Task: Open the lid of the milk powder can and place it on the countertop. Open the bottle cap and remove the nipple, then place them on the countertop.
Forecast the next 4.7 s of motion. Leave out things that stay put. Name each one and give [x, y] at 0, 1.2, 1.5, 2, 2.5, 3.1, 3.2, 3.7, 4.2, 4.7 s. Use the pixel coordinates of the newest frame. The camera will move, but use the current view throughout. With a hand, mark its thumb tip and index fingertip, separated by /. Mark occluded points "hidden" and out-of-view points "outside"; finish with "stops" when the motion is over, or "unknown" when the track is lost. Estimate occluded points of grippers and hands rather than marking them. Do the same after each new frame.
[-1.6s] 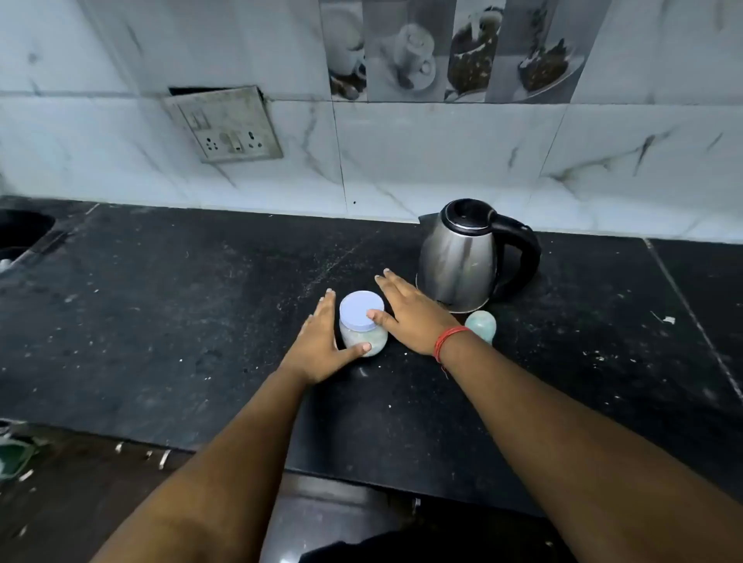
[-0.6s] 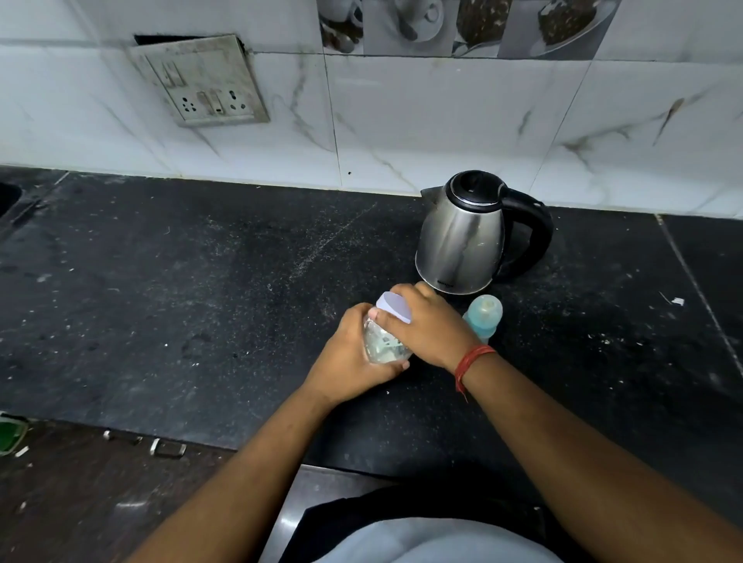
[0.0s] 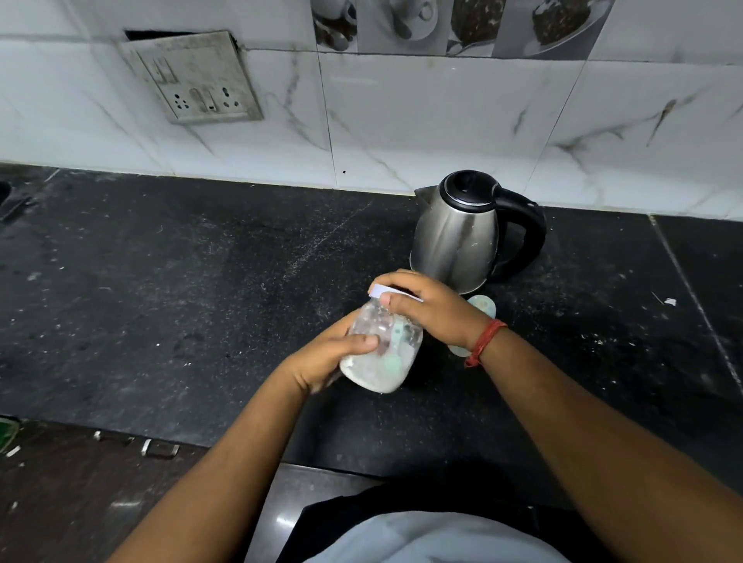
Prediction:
clear milk powder jar: [382, 348] [321, 314] [322, 317] [329, 318] stops
round lavender jar lid: [394, 293] [385, 327] [385, 329] [394, 325] stops
clear baby bottle: [463, 345] [463, 345] [463, 345] [463, 345] [463, 345] [467, 336] [464, 334] [456, 339] [446, 351] [439, 345]
clear dome bottle cap: [483, 306] [483, 306] [483, 306] [483, 306] [483, 306] [480, 302] [478, 299] [486, 300] [489, 302] [531, 303]
bottle nipple with blue ring: [473, 322] [473, 322] [473, 322] [473, 322] [473, 322] [469, 316] [466, 313] [462, 317] [463, 318] [436, 304]
left hand: [392, 347]/[395, 316] [338, 344]/[316, 294] [338, 347]/[305, 290] [340, 284]/[316, 237] [450, 349]/[440, 298] [472, 348]/[469, 305] [469, 343]/[462, 304] [471, 343]/[455, 304] [465, 344]/[459, 321] [453, 335]/[440, 298]
right hand: [378, 299]/[369, 291] [371, 347]/[384, 303] [370, 350]/[386, 302] [405, 290]/[410, 269] [470, 322]/[491, 295] [460, 327]/[471, 308] [457, 324]/[465, 305] [461, 291]/[475, 312] [467, 296]/[464, 305] [515, 299]/[521, 283]

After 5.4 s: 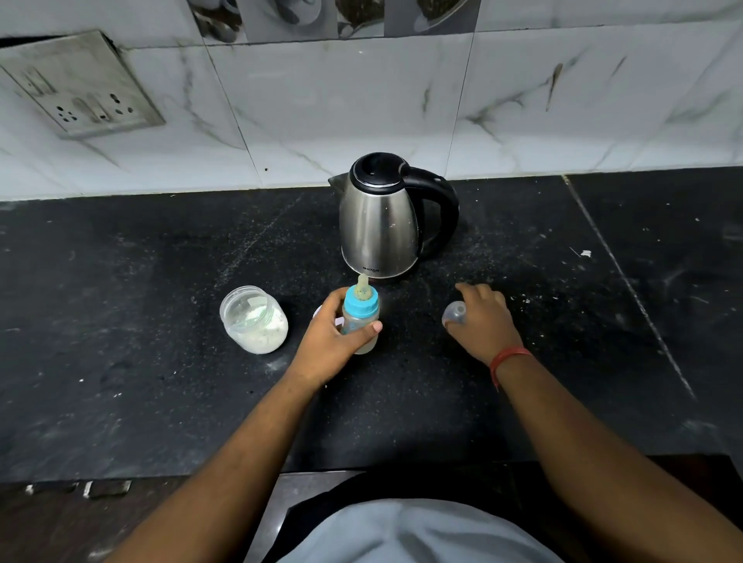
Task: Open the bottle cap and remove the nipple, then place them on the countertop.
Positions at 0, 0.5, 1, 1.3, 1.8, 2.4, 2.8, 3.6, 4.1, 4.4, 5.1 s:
clear baby bottle: [360, 329] [365, 313] [378, 313] [382, 319] [370, 305] [373, 309] [372, 307] [378, 307] [387, 297] [396, 284] [418, 307]
bottle nipple with blue ring: [361, 297] [381, 282] [389, 270] [392, 266] [376, 258] [379, 261] [379, 260] [384, 260] [427, 232] [478, 246] [498, 312]
left hand: [383, 322]/[366, 288] [384, 313]/[375, 279] [394, 308]/[390, 279] [400, 316]/[404, 310] [397, 300]/[392, 275] [396, 303]/[393, 279] [396, 301]/[394, 275] [402, 301]/[399, 275] [405, 304]/[397, 270] [413, 305]/[399, 269] [431, 327]/[421, 296]
right hand: [448, 320]/[460, 288] [356, 296]/[368, 277] [360, 271]/[368, 267] [363, 276]/[358, 271] [364, 279]/[377, 237] [386, 272]/[373, 246] [374, 272]/[375, 247] [387, 281]/[387, 244] [422, 252]/[428, 216] [465, 259]/[482, 235] [495, 328]/[508, 292]

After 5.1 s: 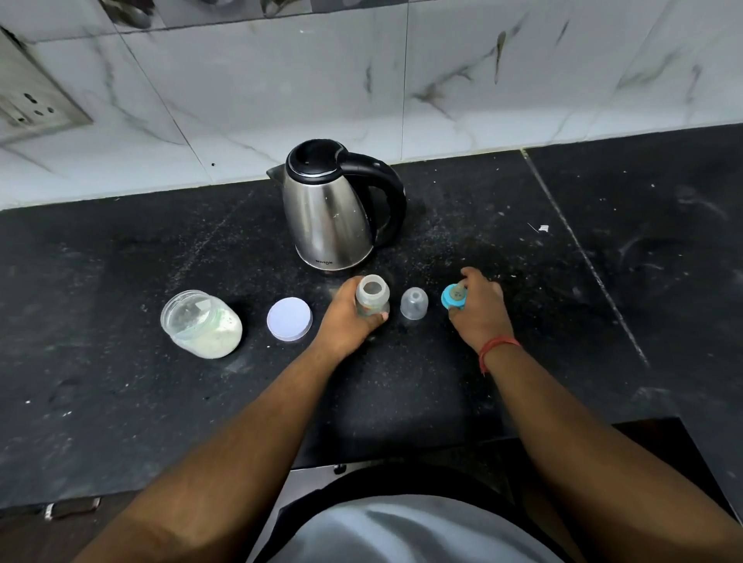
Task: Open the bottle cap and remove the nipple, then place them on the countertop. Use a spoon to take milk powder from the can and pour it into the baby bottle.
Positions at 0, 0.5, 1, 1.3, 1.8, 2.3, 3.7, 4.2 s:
clear milk powder jar: [202, 325] [202, 325] [202, 325] [202, 325] [194, 326] [226, 305] [260, 295] [256, 294]
small mint green measuring spoon: [202, 318] [202, 318] [202, 318] [202, 318] [197, 321] [233, 302] [257, 293] [261, 299]
left hand: [386, 316]/[375, 286] [365, 295]/[335, 261] [250, 278]/[214, 238] [160, 305]/[117, 280] [215, 348]/[185, 299] [252, 328]/[218, 276] [282, 324]/[243, 269] [283, 321]/[242, 266]
right hand: [453, 312]/[464, 274] [439, 285]/[453, 240] [297, 275]/[300, 237] [226, 308]/[232, 273] [227, 317]/[199, 304] [232, 292]/[226, 289] [281, 282]/[270, 279] [273, 295]/[269, 290]

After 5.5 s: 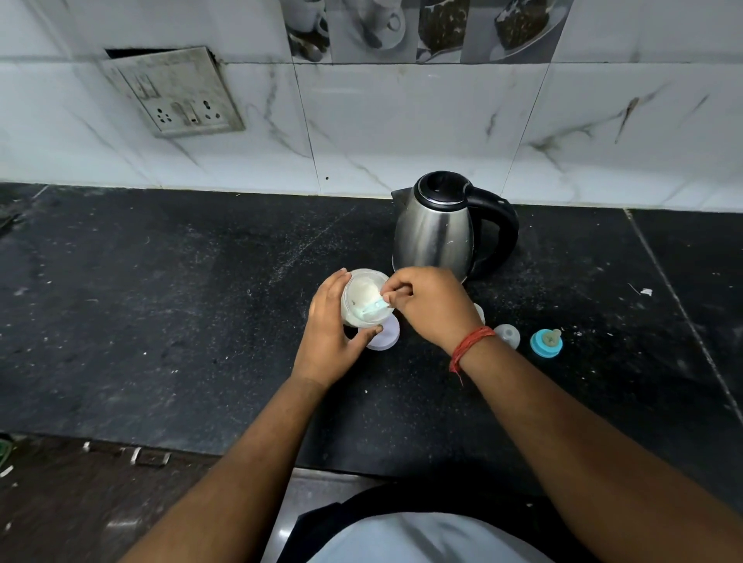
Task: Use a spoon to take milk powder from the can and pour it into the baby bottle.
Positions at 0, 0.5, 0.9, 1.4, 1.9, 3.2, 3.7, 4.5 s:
clear milk powder jar: [366, 298] [333, 311] [317, 319] stops
clear baby bottle: [479, 313] [479, 313] [479, 313] [479, 313] [479, 313] [421, 308] [414, 301] [453, 326]
small mint green measuring spoon: [374, 308] [347, 302] [337, 303] [349, 290] [454, 268] [445, 293] [430, 288] [479, 297]
left hand: [376, 328]/[349, 273] [353, 334]/[319, 288] [335, 342]/[304, 301] [304, 304]/[272, 276] [416, 303]/[395, 272] [440, 322]/[429, 288] [434, 313]/[425, 283] [468, 342]/[462, 306]
right hand: [391, 295]/[383, 297] [375, 292]/[368, 293] [365, 302]/[359, 302] [379, 297]/[372, 293] [488, 280]/[482, 274] [470, 290]/[464, 287] [454, 297]/[446, 292] [510, 307]/[506, 303]

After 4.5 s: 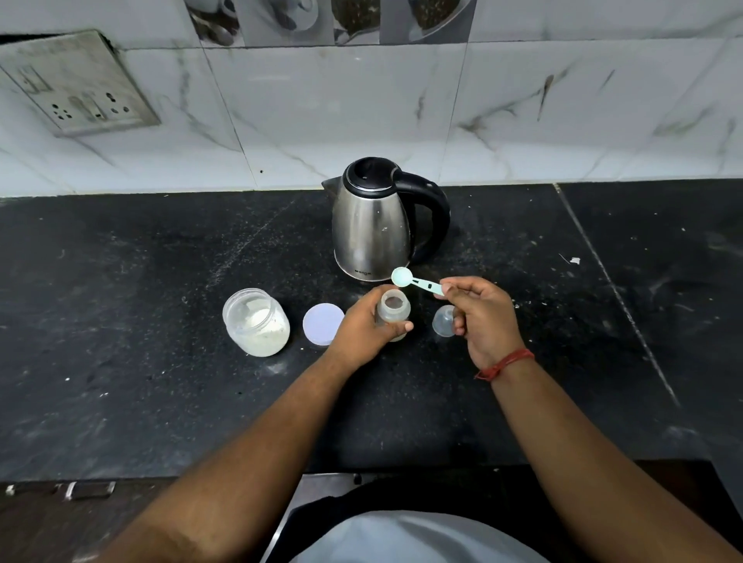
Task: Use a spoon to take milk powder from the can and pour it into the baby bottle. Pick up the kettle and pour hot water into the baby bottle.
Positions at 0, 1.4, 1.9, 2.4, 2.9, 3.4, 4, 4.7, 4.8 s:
clear baby bottle: [394, 312] [394, 318] [394, 318] [394, 318] [394, 318] [396, 317] [355, 289] [301, 253] [290, 240]
small mint green measuring spoon: [416, 281] [248, 310] [247, 317] [253, 312] [259, 308] [259, 308] [259, 308] hidden hidden
steel kettle with black handle: [375, 219] [375, 219] [375, 219] [375, 219] [375, 219] [375, 219] [375, 223] [391, 199] [394, 191]
left hand: [410, 327]/[401, 292] [190, 308]/[167, 280] [197, 315]/[180, 287] [266, 302]/[246, 261] [372, 313]/[355, 266] [410, 331]/[400, 294] [373, 296]/[364, 272] [326, 260]/[308, 230] [313, 251]/[294, 218]
right hand: [445, 288]/[440, 284] [263, 291]/[253, 296] [258, 307]/[245, 304] [298, 285]/[292, 276] [402, 262]/[397, 249] [440, 235]/[450, 221] [412, 224]/[415, 208] [427, 193]/[438, 180] [433, 182]/[445, 169]

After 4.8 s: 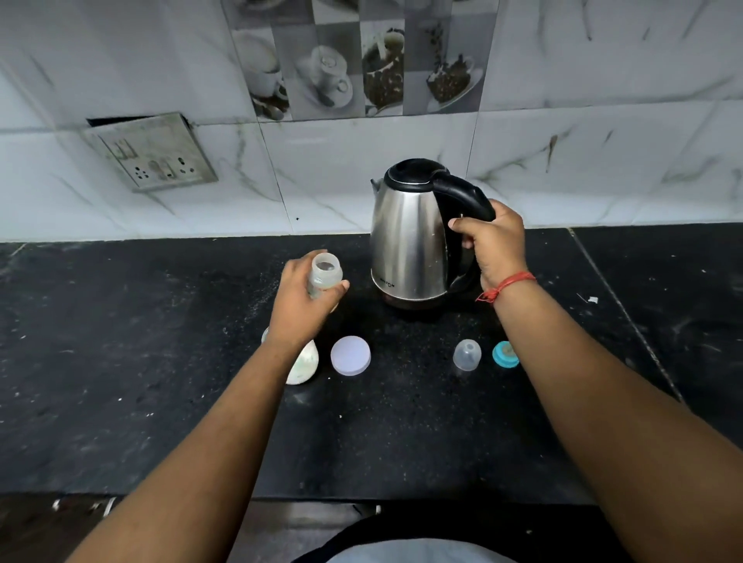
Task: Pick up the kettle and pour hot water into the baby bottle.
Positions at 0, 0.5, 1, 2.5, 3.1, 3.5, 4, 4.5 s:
clear baby bottle: [325, 275] [323, 279] [325, 303] [328, 288] [330, 281] [331, 276] [332, 273] [337, 271]
steel kettle with black handle: [416, 233] [418, 267] [424, 292] [418, 254] [419, 240] [421, 225] [421, 215] [427, 210]
left hand: [344, 285]/[329, 257] [344, 289]/[330, 262] [341, 318]/[328, 281] [342, 304]/[323, 265] [347, 296]/[331, 265] [348, 290]/[332, 261] [349, 287]/[332, 258] [355, 284]/[339, 257]
right hand: [449, 226]/[460, 215] [463, 238]/[471, 222] [446, 254]/[454, 239] [409, 210]/[412, 194] [394, 197]/[392, 181] [389, 181]/[383, 164] [383, 170]/[377, 154] [386, 164]/[376, 150]

